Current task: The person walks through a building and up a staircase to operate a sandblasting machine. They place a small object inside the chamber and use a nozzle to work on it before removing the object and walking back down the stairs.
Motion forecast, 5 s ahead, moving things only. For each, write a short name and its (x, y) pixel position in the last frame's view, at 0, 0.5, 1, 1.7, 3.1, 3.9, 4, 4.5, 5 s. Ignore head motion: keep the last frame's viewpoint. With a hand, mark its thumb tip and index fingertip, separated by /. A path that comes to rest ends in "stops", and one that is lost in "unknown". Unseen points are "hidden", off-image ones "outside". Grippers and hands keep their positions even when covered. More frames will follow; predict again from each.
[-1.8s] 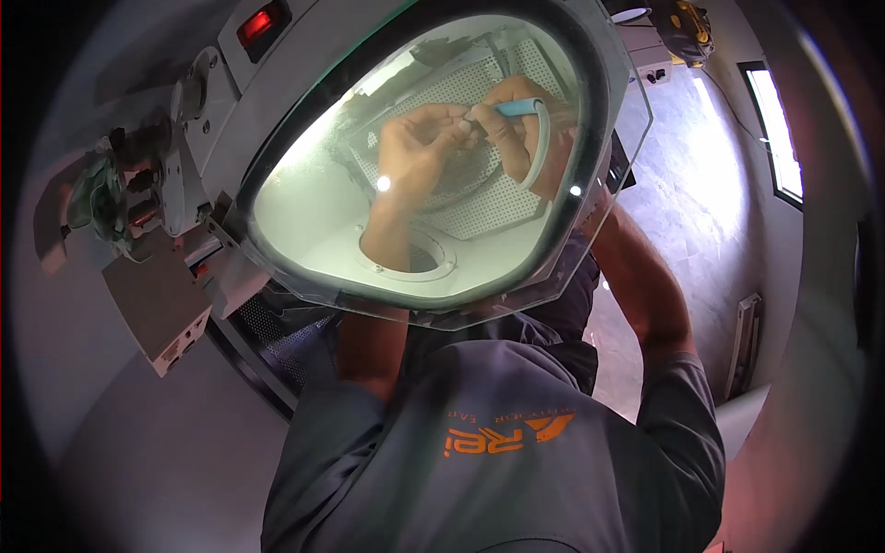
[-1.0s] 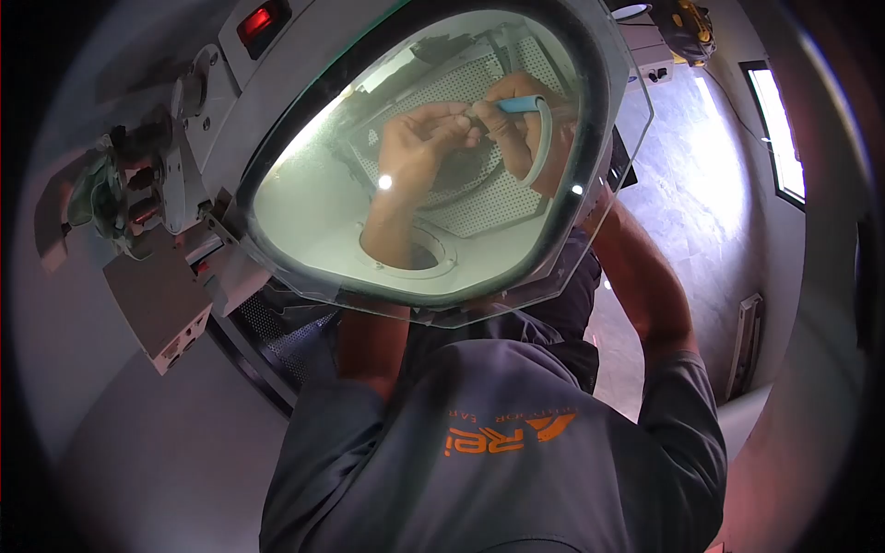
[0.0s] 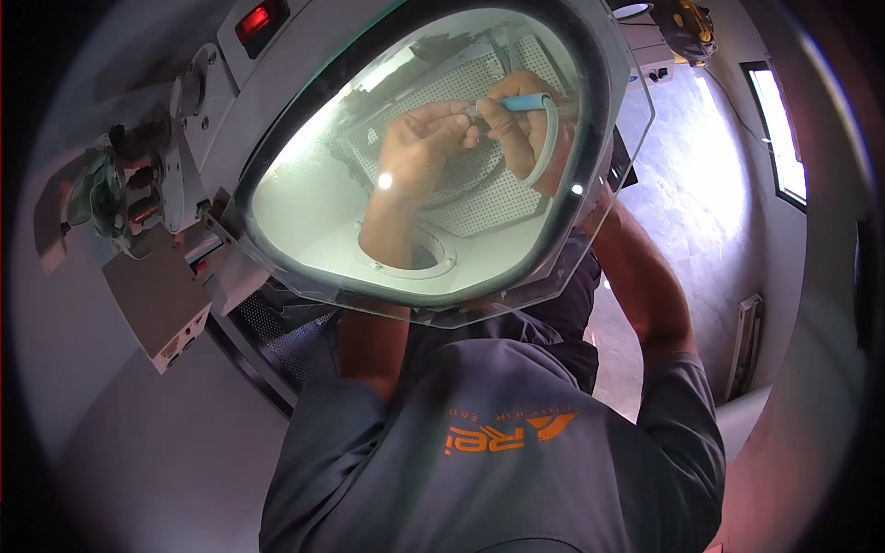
right hand: (484, 101)/(491, 108) (483, 102)/(490, 109) (481, 103)/(488, 106) (480, 103)/(487, 108) (483, 102)/(490, 106) (484, 100)/(489, 103) (484, 101)/(489, 102) (496, 102)/(492, 89) (497, 106)/(492, 81)

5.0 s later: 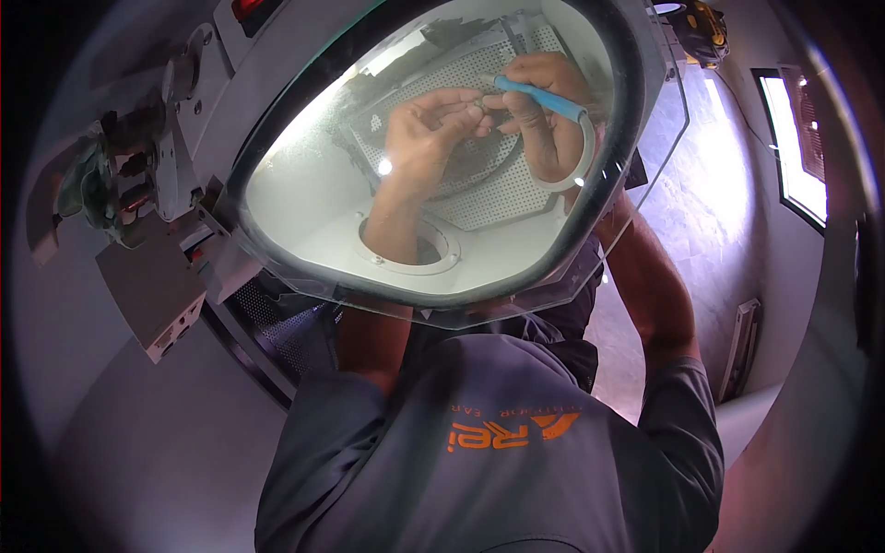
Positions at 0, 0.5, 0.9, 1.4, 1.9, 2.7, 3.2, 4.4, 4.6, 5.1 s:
blue sandblasting pen nozzle: (539, 97) (542, 97) (533, 98) (530, 98) (536, 95) (540, 94) (513, 85) (504, 77) (506, 85) (496, 80)
small gray dental crown: (480, 104) (478, 101) (479, 100) (479, 100) (479, 100) (486, 111) (449, 192) (219, 422) (216, 425) (214, 434)
left hand: (481, 111)/(483, 96) (479, 108)/(485, 97) (478, 108)/(479, 96) (477, 107)/(477, 96) (476, 111)/(471, 97) (485, 121)/(483, 105) (445, 200)/(441, 186) (230, 427)/(212, 421) (226, 427)/(207, 424) (226, 438)/(208, 433)
right hand: (514, 96)/(508, 70) (513, 94)/(509, 79) (500, 96)/(503, 93) (500, 95)/(501, 93) (508, 95)/(509, 72) (512, 93)/(507, 70) (483, 88)/(495, 85) (476, 90)/(492, 81) (476, 94)/(489, 84) (471, 96)/(487, 82)

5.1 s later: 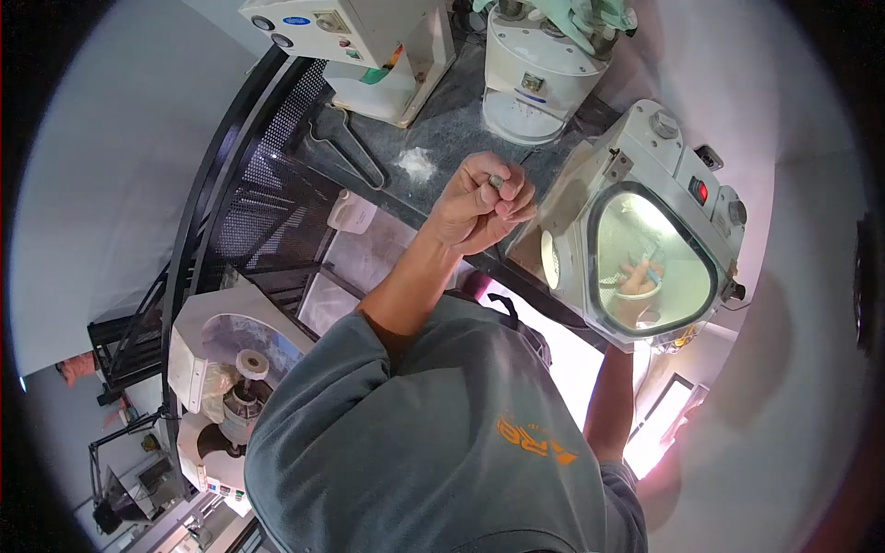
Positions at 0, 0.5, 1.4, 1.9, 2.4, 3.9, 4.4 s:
blue sandblasting pen nozzle: (653, 267) (654, 267) (650, 272) (652, 268) (652, 268) (661, 283) (658, 289)
small gray dental crown: (495, 181) (498, 177) (496, 188) (488, 191) (490, 188) (595, 276) (626, 262)
left hand: (479, 195)/(500, 174) (491, 195)/(495, 167) (493, 208)/(489, 178) (477, 209)/(489, 182) (475, 198)/(493, 186) (593, 276)/(591, 272) (627, 262)/(624, 261)
right hand: (646, 262)/(644, 261) (644, 261)/(645, 260) (645, 261)/(643, 261) (643, 262)/(645, 260) (643, 262)/(643, 260) (660, 271)/(656, 267) (657, 280)/(655, 275)

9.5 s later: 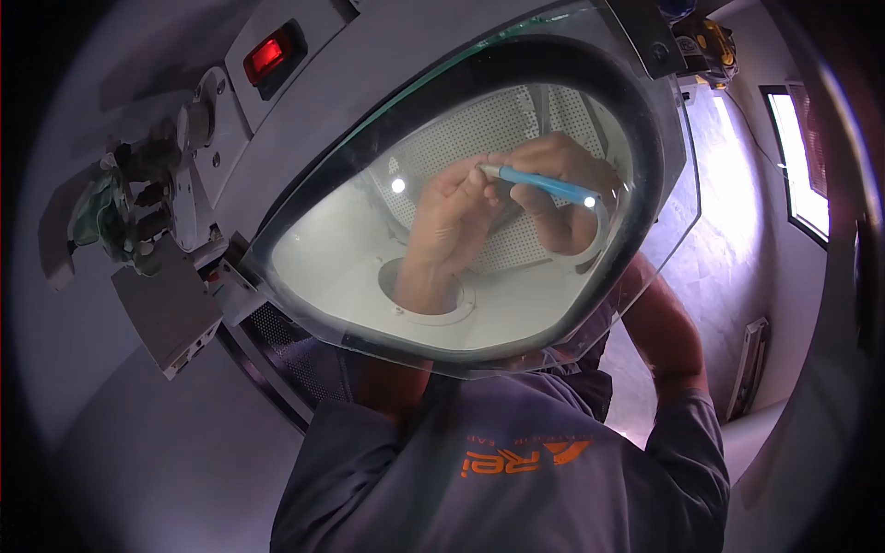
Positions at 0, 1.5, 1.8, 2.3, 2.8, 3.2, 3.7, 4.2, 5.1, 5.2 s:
blue sandblasting pen nozzle: (539, 182) (529, 202) (529, 203) (530, 200) stops
left hand: (471, 171)/(503, 163) (466, 184)/(485, 167) (464, 184)/(485, 170) (464, 185)/(485, 172) (464, 188)/(482, 174) (467, 186)/(482, 174) (468, 183)/(489, 173) stops
right hand: (515, 188)/(516, 170) (505, 215)/(509, 189) (507, 213)/(509, 189) (507, 215)/(510, 185) (506, 215)/(508, 187) (506, 212)/(508, 188) (509, 206)/(511, 184) stops

